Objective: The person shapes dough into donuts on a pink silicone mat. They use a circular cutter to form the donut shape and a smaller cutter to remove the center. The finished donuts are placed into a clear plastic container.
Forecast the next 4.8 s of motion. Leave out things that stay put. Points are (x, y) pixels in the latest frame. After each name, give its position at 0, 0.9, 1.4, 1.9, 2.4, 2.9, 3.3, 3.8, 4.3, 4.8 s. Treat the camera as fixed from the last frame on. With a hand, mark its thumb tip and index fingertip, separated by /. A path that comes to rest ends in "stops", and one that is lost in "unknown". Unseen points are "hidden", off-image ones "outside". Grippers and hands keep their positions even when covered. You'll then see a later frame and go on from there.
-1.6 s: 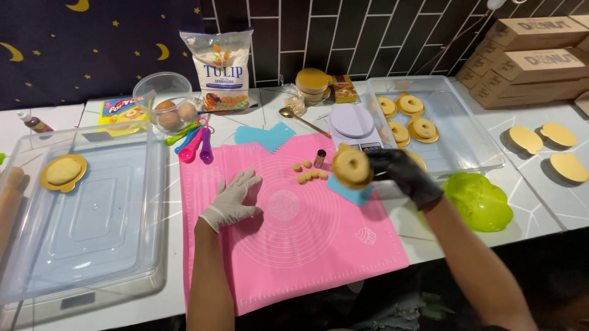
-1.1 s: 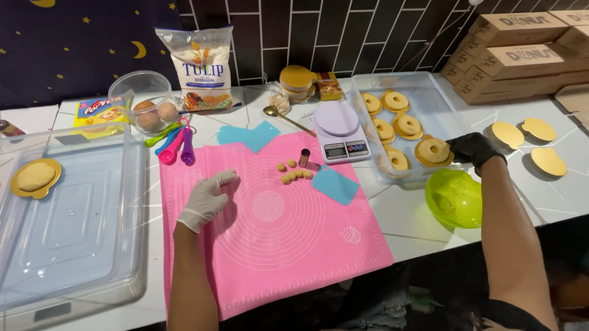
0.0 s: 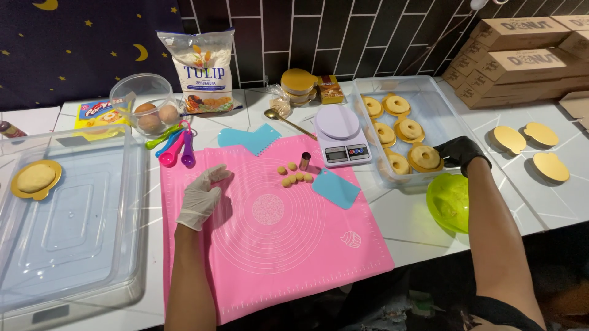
left hand: (215, 194)/(224, 167) (228, 183)/(226, 169) (228, 181)/(226, 169) (229, 183)/(227, 170) (226, 185)/(226, 170) (218, 194)/(225, 170) (218, 193)/(225, 172) (218, 178)/(219, 166) (60, 159)/(76, 157) outside/(4, 183)
right hand: (439, 154)/(434, 149) (440, 156)/(433, 151) (437, 155)/(433, 151) (444, 150)/(429, 150) (446, 152)/(430, 152) (447, 152)/(435, 149) (452, 144)/(434, 138) (313, 191)/(311, 189) (286, 232)/(283, 228) (288, 227)/(282, 225)

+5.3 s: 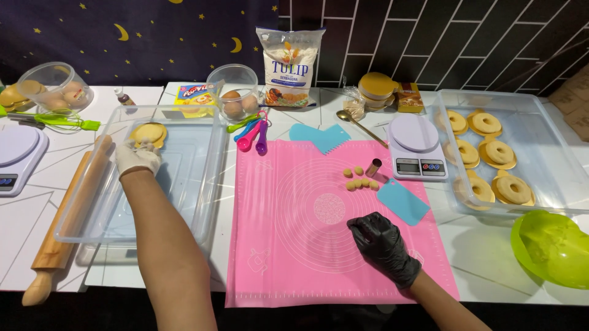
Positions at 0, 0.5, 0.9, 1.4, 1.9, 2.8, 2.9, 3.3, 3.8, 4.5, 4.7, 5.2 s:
round piece of dough: (147, 133) (163, 132) (176, 93) (339, 225) (340, 213) (337, 216) (339, 218) (358, 205) (348, 192) (342, 176) (348, 184) (348, 183)
round gold board with tab: (149, 137) (165, 134) (178, 96) (339, 231) (337, 217) (333, 221) (335, 224) (340, 225) stops
left hand: (133, 142)/(135, 141) (148, 141)/(147, 139) (172, 117)/(172, 110) (335, 211)/(332, 209) (326, 225)/(328, 203) (326, 220)/(325, 202) (326, 219)/(327, 202) (328, 213)/(333, 203) (328, 170)/(338, 165) (320, 160)/(326, 151) (321, 161)/(328, 153) (329, 166)/(336, 158)
right hand: (356, 226)/(350, 222) (357, 226)/(349, 223) (352, 226)/(352, 222) (360, 217)/(360, 213) (337, 233)/(343, 201) (328, 236)/(339, 212) (329, 235)/(339, 212) (351, 200)/(349, 197) (354, 167)/(336, 177) (343, 160)/(337, 166) (356, 157)/(335, 157) (359, 158)/(336, 165)

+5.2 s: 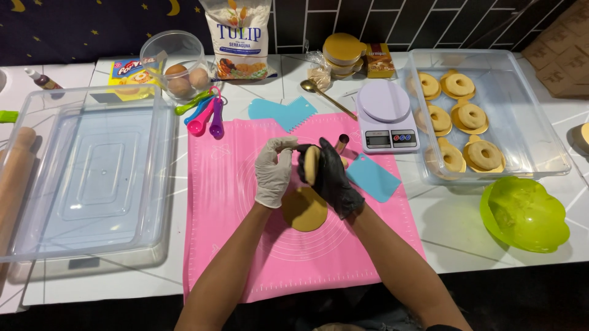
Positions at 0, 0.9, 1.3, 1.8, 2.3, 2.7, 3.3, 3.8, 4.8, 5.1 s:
round piece of dough: (311, 165) (306, 157) (316, 174) (311, 164) (319, 181) (307, 160) (317, 176) (312, 167) (314, 169) (321, 177)
left hand: (288, 148)/(294, 139) (279, 146)/(284, 138) stops
right hand: (320, 136)/(295, 145) (307, 138)/(296, 137) (321, 144)/(306, 154) (311, 141)/(300, 140) (325, 141)/(309, 174) (306, 138)/(304, 140) (325, 136)/(309, 170) (316, 139)/(298, 145) (319, 137)/(305, 150) (325, 136)/(311, 170)

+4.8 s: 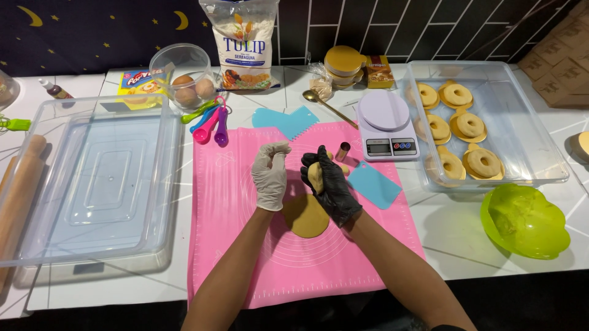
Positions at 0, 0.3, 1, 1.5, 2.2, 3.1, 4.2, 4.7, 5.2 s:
round piece of dough: (316, 177) (323, 184) (317, 179) (305, 167) (325, 181) (320, 185) (307, 165) (320, 182) (291, 172)
left hand: (281, 152)/(286, 144) (281, 151)/(287, 144) (281, 153)/(286, 145) (280, 152)/(285, 144) (280, 153)/(285, 144) (280, 152)/(286, 144) (279, 152)/(284, 144) (281, 153)/(288, 146) (283, 146)/(299, 136)
right hand: (321, 145)/(307, 158) (326, 144)/(313, 177) (315, 149)/(303, 161) (312, 147)/(307, 151) (330, 145)/(314, 178) (311, 150)/(310, 187) (311, 148)/(300, 141) (323, 144)/(312, 168) (295, 164)/(297, 141)

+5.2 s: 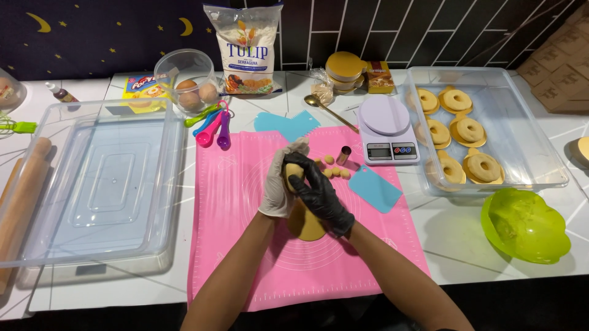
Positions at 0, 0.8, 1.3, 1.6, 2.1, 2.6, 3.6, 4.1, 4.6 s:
round piece of dough: (294, 175) (283, 176) (287, 171) (279, 174) (283, 168) (278, 172) (286, 167) (285, 165) (278, 169)
left hand: (286, 149)/(301, 139) (272, 150)/(293, 168) (269, 146)/(293, 151) (267, 149)/(284, 168) (266, 146)/(289, 145) (260, 150)/(287, 170) (267, 144)/(290, 144) (277, 145)/(285, 146) (264, 148)/(280, 142)
right hand: (297, 167)/(299, 144) (315, 162)/(313, 144) (319, 159)/(315, 144) (315, 159)/(310, 147) (312, 160)/(310, 151) (323, 157)/(315, 149) (313, 160)/(304, 165) (318, 156)/(308, 160) (317, 157)/(307, 158)

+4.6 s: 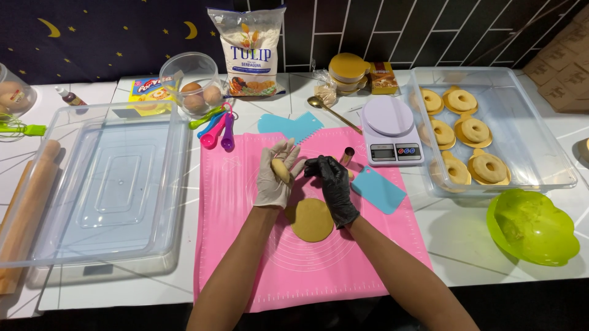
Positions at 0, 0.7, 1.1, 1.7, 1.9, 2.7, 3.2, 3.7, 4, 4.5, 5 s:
round piece of dough: (281, 170) (299, 162) (309, 158) (299, 164) (292, 167) (278, 168) (280, 156) (282, 156) (280, 164) (275, 165) (285, 157)
left hand: (267, 150)/(282, 144) (281, 145)/(290, 135) (277, 141)/(291, 131) (278, 148)/(307, 141) (267, 150)/(296, 150) (255, 152)/(283, 153) (260, 147)/(287, 140) (267, 145)/(288, 135) (262, 144)/(287, 140) (258, 147)/(283, 142) (271, 143)/(287, 139)
right hand: (320, 158)/(310, 160) (290, 173)/(305, 145) (322, 158)/(314, 159) (296, 170)/(303, 156) (295, 169)/(304, 153) (308, 159)/(308, 154) (312, 157)/(307, 153) (316, 159)/(309, 156) stops

